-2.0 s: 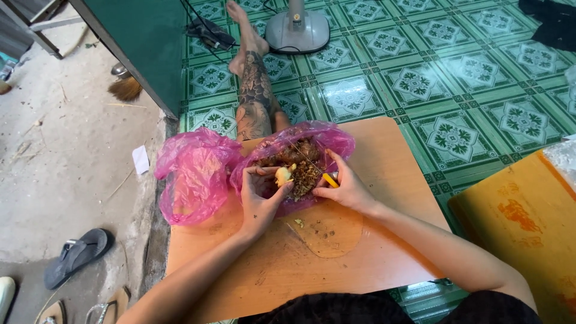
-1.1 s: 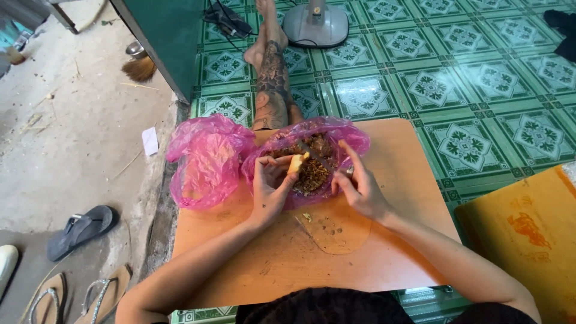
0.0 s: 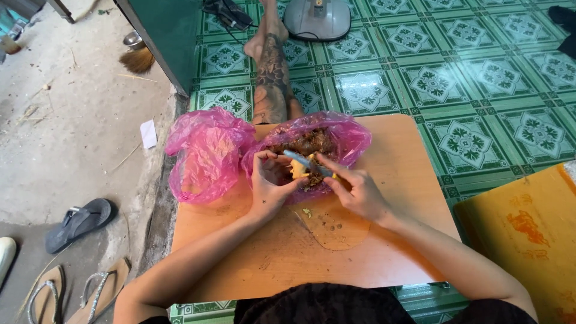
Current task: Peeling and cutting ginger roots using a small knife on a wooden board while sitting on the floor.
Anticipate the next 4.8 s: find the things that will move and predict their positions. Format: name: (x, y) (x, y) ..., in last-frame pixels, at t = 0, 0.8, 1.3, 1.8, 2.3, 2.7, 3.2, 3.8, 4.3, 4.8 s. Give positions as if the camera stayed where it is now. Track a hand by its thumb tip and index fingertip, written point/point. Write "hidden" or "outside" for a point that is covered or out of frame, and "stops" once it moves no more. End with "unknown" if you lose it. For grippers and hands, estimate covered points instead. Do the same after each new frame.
small knife with yellow handle: (314, 167) (322, 159) (324, 158) (323, 161) (322, 161) (322, 157) (321, 159) (328, 162) (328, 162) (318, 173)
left hand: (310, 179)/(276, 156) (314, 184)/(284, 155) (317, 186)/(300, 160) (316, 185)/(300, 160) (314, 183)/(299, 158) (314, 183)/(298, 159) (305, 173)/(286, 154) (301, 167)/(290, 153) (311, 178)/(293, 152) (315, 181)/(292, 157)
right hand: (326, 180)/(315, 157) (330, 174)/(318, 155) (333, 172)/(322, 153) (333, 173)/(324, 150) (334, 173)/(321, 157) (334, 173)/(323, 153) (332, 173)/(324, 153) (334, 172)/(328, 148) (333, 172)/(327, 148) (326, 182)/(317, 155)

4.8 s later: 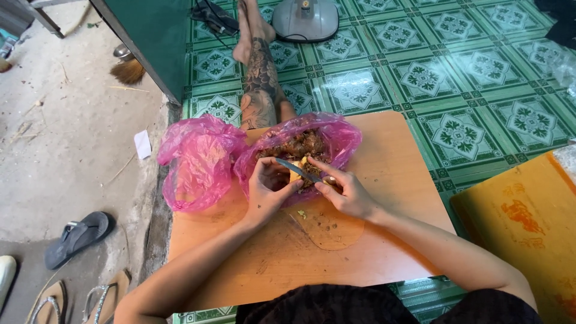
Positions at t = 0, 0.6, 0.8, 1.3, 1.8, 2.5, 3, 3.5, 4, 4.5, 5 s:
small knife with yellow handle: (309, 176) (311, 171) (307, 175) (308, 174) (308, 176) (316, 159) (315, 161) (310, 172) (323, 158) (318, 161) (319, 161)
left hand: (307, 183)/(283, 161) (306, 186)/(281, 163) (308, 186)/(280, 166) (303, 184)/(276, 164) (301, 184)/(278, 161) (291, 177)/(288, 156) (288, 170)/(297, 166) (291, 175)/(298, 168) stops
right hand: (318, 184)/(307, 158) (322, 179)/(312, 153) (319, 184)/(306, 159) (317, 183)/(305, 158) (320, 183)/(307, 159) (328, 174)/(315, 156) (325, 174)/(314, 154) (319, 181)/(306, 158) (330, 168)/(320, 150) (328, 173)/(315, 156) (329, 171)/(316, 155)

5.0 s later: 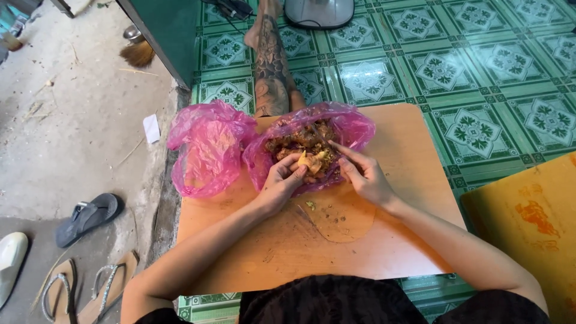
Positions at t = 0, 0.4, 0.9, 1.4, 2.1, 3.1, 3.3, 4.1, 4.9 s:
small knife with yellow handle: (333, 151) (333, 151) (325, 152) (319, 158) (327, 155) (332, 155) (330, 153) (321, 157) (325, 156)
left hand: (303, 165)/(310, 155) (305, 167)/(312, 156) (312, 172)/(309, 156) (312, 170)/(303, 158) (312, 170)/(304, 158) (308, 167)/(300, 156) (306, 166)/(299, 156) (310, 168)/(300, 157) (314, 172)/(306, 161)
right hand: (343, 162)/(330, 145) (343, 160)/(331, 146) (339, 167)/(327, 150) (335, 172)/(324, 149) (337, 166)/(327, 149) stops

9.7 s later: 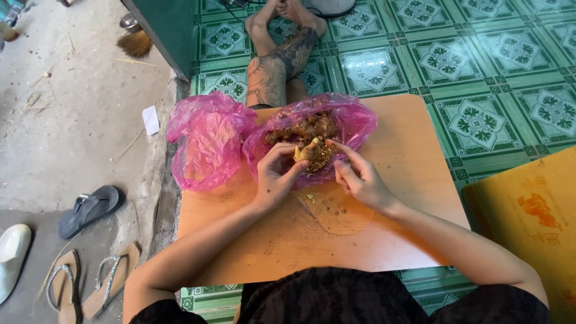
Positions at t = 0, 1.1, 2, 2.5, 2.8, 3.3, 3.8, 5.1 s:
small knife with yellow handle: (332, 151) (331, 149) (319, 159) (317, 160) (326, 154) (325, 151) (316, 158) (318, 157)
left hand: (309, 160)/(302, 148) (311, 163)/(305, 148) (320, 173)/(307, 145) (320, 176)/(307, 149) (320, 172)/(305, 145) (323, 174)/(309, 149) (320, 174)/(308, 150) (318, 172)/(304, 149)
right hand: (339, 160)/(329, 141) (340, 158)/(329, 140) (331, 168)/(321, 139) (331, 168)/(318, 146) (334, 164)/(327, 136) (333, 163)/(322, 142) stops

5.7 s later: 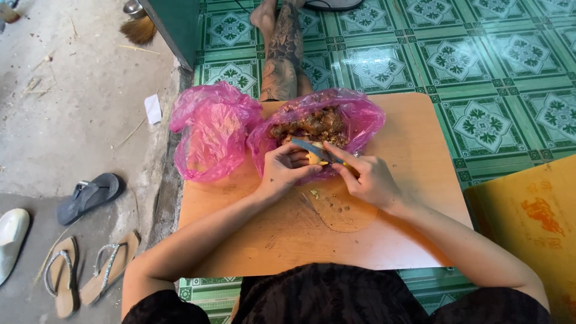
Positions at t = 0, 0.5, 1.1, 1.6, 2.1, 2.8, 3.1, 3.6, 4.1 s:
small knife with yellow handle: (323, 155) (337, 135) (327, 156) (335, 139) (329, 142) (332, 144) (327, 149) (326, 151) (338, 137)
left hand: (326, 169)/(314, 143) (326, 169)/(313, 140) (329, 169)/(315, 148) (328, 170)/(316, 141) (328, 171)/(315, 141) (330, 168)/(315, 139) (324, 163)/(311, 138) (320, 159)/(312, 143) (321, 158)/(314, 142)
right hand: (336, 164)/(323, 141) (350, 150)/(338, 130) (338, 164)/(327, 141) (346, 154)/(334, 136) (344, 155)/(330, 137) (343, 157)/(332, 136) (339, 161)/(326, 139) (340, 162)/(327, 142) (350, 151)/(337, 132)

